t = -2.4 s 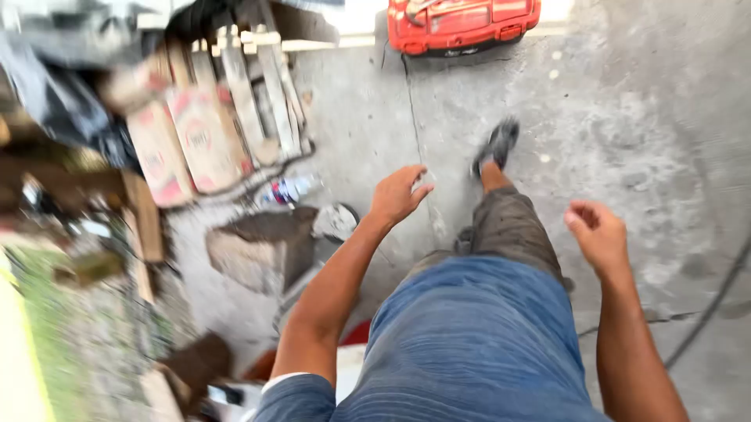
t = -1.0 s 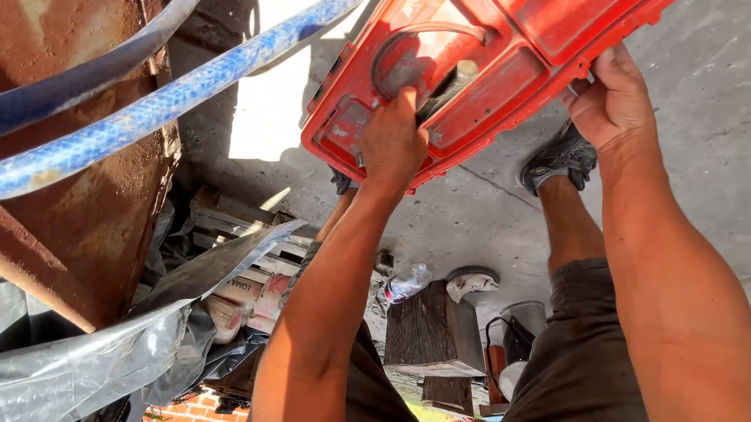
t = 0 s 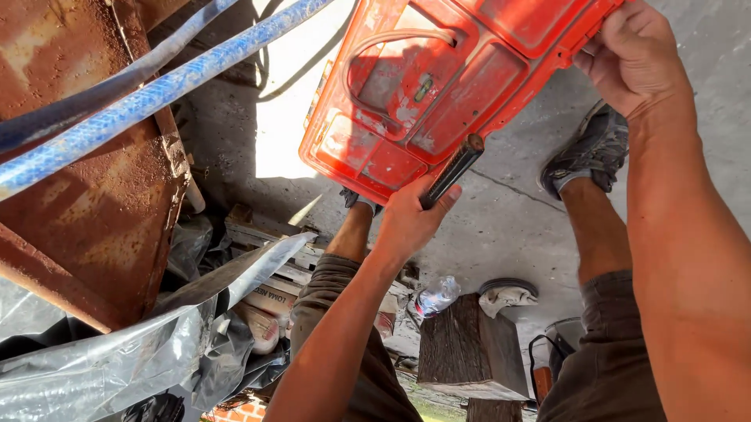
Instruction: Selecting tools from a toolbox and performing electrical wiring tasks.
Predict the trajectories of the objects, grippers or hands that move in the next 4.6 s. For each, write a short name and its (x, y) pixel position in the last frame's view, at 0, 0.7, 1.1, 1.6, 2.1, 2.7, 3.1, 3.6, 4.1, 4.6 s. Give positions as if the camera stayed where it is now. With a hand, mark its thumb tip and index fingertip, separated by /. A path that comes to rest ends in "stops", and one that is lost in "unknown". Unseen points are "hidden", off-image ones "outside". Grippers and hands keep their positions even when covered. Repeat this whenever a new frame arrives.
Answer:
red plastic toolbox: (452, 76) (439, 86) (458, 79) (521, 73) (674, 100) (672, 112) (547, 146) (537, 145) (560, 163) (595, 174)
black-handled claw hammer: (437, 190) (396, 165) (386, 49) (461, 177) (550, 204) (545, 209) (510, 183) (513, 183) (555, 195) (475, 251)
left hand: (456, 188)/(449, 196) (413, 166)/(389, 146) (388, 80)/(361, 81) (468, 183)/(441, 194) (573, 208)/(539, 237) (579, 211)/(566, 241) (534, 194)/(518, 210) (540, 190)/(516, 219) (581, 200)/(550, 227) (523, 240)/(490, 259)
right hand: (613, 18)/(593, 10) (606, 15)/(593, 13) (605, 22)/(581, 16) (632, 79)/(609, 67) outside/(721, 46) outside (586, 194)/(565, 193) (559, 192)/(535, 200) (582, 199)/(558, 215) (490, 306)/(501, 311)

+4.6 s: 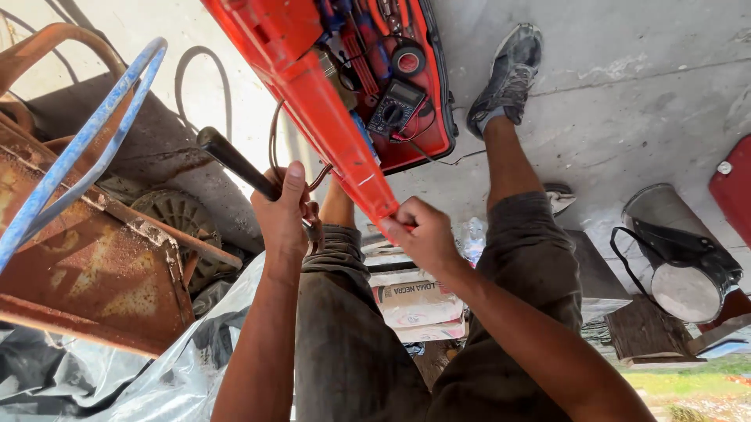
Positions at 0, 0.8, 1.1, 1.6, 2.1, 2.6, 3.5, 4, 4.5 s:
red plastic toolbox: (346, 76) (301, 156) (305, 155) (294, 153) (278, 146) (265, 137) (267, 156) (277, 165) (266, 139)
black-handled claw hammer: (264, 188) (261, 199) (263, 195) (261, 197) (257, 201) (256, 208) (252, 203) (251, 202) (253, 208)
wooden-handled paintbrush: (334, 73) (334, 73) (334, 73) (334, 73) (334, 73) (324, 65) (514, 47) (376, 94) (330, 63)
left hand: (297, 160)/(302, 187) (298, 203)/(214, 167) (296, 197)/(237, 168) (294, 198)/(234, 168) (292, 202)/(227, 168) (283, 208)/(233, 169) (283, 205)/(222, 170) (282, 203)/(219, 172) (281, 208)/(226, 171)
right hand: (385, 222)/(400, 222) (312, 291)/(314, 262) (360, 247)/(358, 237) (403, 199)/(398, 186) (389, 180)/(384, 166) (302, 89)/(328, 53) (491, 61)/(517, 20) (355, 91)/(365, 71) (338, 24)/(358, 9)

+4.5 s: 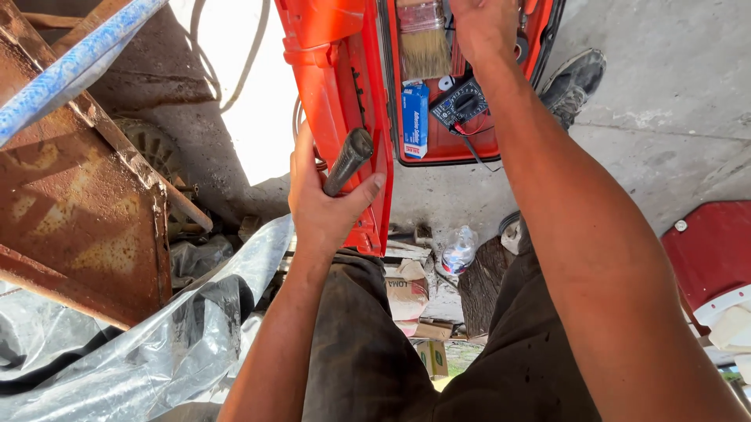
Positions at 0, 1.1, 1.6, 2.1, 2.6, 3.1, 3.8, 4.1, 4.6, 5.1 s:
red plastic toolbox: (385, 94) (388, 72) (383, 67) (370, 90) (354, 120) (370, 122) (379, 137) (376, 144) (363, 141) (362, 134)
black-handled claw hammer: (341, 172) (327, 176) (325, 176) (327, 179) (321, 169) (322, 162) (317, 161) (319, 160) (323, 161) (331, 158)
red tool tray: (464, 70) (464, 70) (464, 70) (466, 65) (462, 85) (507, 137) (536, 142) (537, 137) (513, 107) (514, 106)
left hand: (377, 179)/(319, 119) (368, 173)/(298, 113) (361, 180)/(307, 120) (355, 181)/(293, 120) (356, 177)/(285, 117) (354, 176)/(285, 117) (354, 177)/(285, 115) (354, 176)/(287, 119) (356, 178)/(285, 118) (362, 171)/(284, 115)
right hand: outside (456, 96)/(458, 88) (474, 94)/(435, 76) (473, 96)/(435, 74) (464, 126)/(436, 76) (474, 225)/(458, 178) (476, 208)/(497, 182) (471, 200)/(492, 172) (462, 179)/(461, 128) (469, 163)/(465, 150)

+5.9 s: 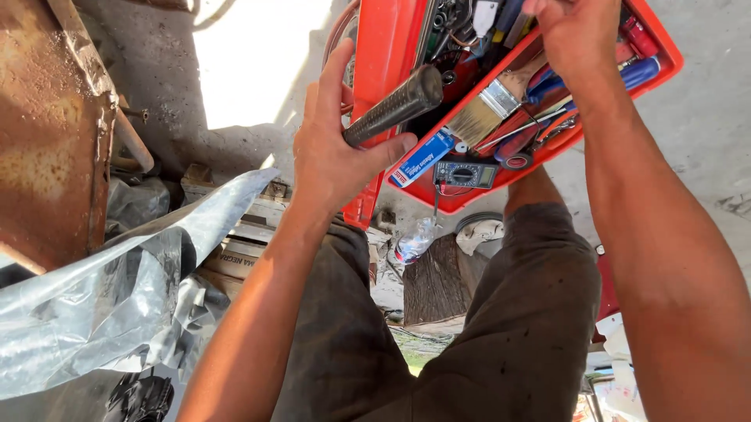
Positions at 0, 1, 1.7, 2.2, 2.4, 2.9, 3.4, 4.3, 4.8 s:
red plastic toolbox: (417, 59) (540, 41) (618, 160) stops
black-handled claw hammer: (378, 117) (317, 107) (444, 177) (469, 188) (445, 190) (426, 199) (437, 191) (442, 183) (442, 184)
white electrical plug with wires: (485, 18) (560, 43) (501, 142) (516, 132) (515, 143) (486, 138) (505, 141) (493, 175) (491, 172)
orange-handled wire cutters: hidden hidden (581, 122) (578, 117) (575, 116) (583, 119) (635, 235) (516, 242) (501, 237)
left hand: (411, 139)/(347, 45) (408, 82)/(374, 39) (491, 184)/(493, 178) (521, 201)/(514, 191) (502, 195)/(492, 169) (479, 204)/(474, 181) (487, 212)/(494, 182) (477, 224)/(493, 194) (468, 227)/(484, 196)
right hand: outside (604, 19)/(600, 30) (574, 158)/(578, 150) (540, 121)/(551, 126) (535, 123)/(548, 125) (552, 127)/(572, 125) (622, 223)/(602, 247) (502, 265)/(486, 240) (490, 259)/(484, 218)

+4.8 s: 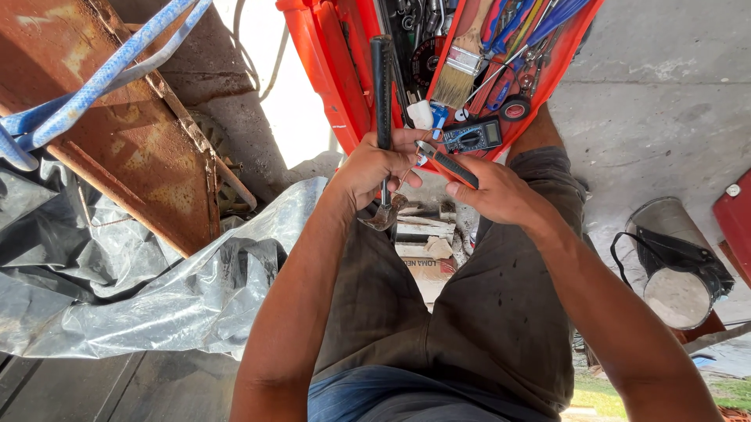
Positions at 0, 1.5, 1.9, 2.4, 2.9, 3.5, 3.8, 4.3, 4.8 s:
black-handled claw hammer: (384, 135) (394, 156) (393, 123) (360, 151) (304, 167) (302, 166) (297, 156) (346, 165) (421, 175)
red tool tray: (502, 64) (502, 64) (502, 64) (502, 64) (502, 64) (492, 72) (487, 88) (502, 47) (502, 47)
white electrical plug with wires: (421, 115) (429, 109) (442, 50) hidden hidden hidden hidden hidden hidden
orange-handled wire cutters: (446, 164) (445, 178) (471, 143) (547, 84) (525, 65) stops
short piece of brown wire: hidden hidden (418, 148) (394, 148) (346, 156) (340, 153) (367, 158) (411, 168) (452, 176)
left hand: (414, 162)/(426, 136) (421, 184)/(442, 152) (417, 138)/(425, 91) (399, 164)/(392, 120) (353, 161)/(355, 145) (344, 154)/(347, 143) (344, 148)/(342, 134) (389, 155)/(383, 148) (466, 188)/(452, 152)
right hand: (444, 185)/(442, 156) (437, 213)/(438, 197) (466, 180)/(461, 141) (522, 102)/(537, 97) (552, 93)/(565, 78) (554, 76)/(574, 61) (558, 65)/(553, 57) (540, 60)/(540, 51) (456, 159)/(450, 174)

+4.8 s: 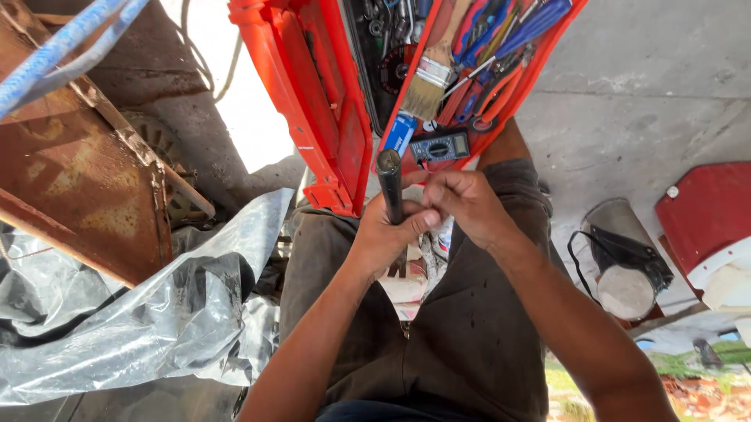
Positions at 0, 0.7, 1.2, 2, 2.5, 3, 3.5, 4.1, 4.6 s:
black-handled claw hammer: (394, 205) (432, 139) (436, 118) (429, 97) stops
short piece of brown wire: (425, 202) (490, 127) (483, 121) (444, 129) (414, 135) (409, 120) (416, 125) (415, 128) (425, 189)
blue and red pliers: (479, 30) (479, 30) (479, 30) (479, 30) (466, 34) (487, 74) (520, 155) (438, 163) (449, 218)
left hand: (441, 216)/(425, 175) (453, 138)/(454, 140) (444, 132)/(442, 126) (446, 134)/(453, 141) (412, 141)/(419, 127) (399, 117)/(410, 108) (410, 125)/(424, 121) (405, 126)/(420, 136) (414, 189)/(422, 179)
right hand: (430, 184)/(423, 197) (515, 113)/(510, 117) (506, 113)/(510, 108) (464, 93)/(474, 78) outside (497, 64)/(517, 72) (539, 177)/(537, 155) (426, 217)/(429, 171) (441, 240)/(428, 237)

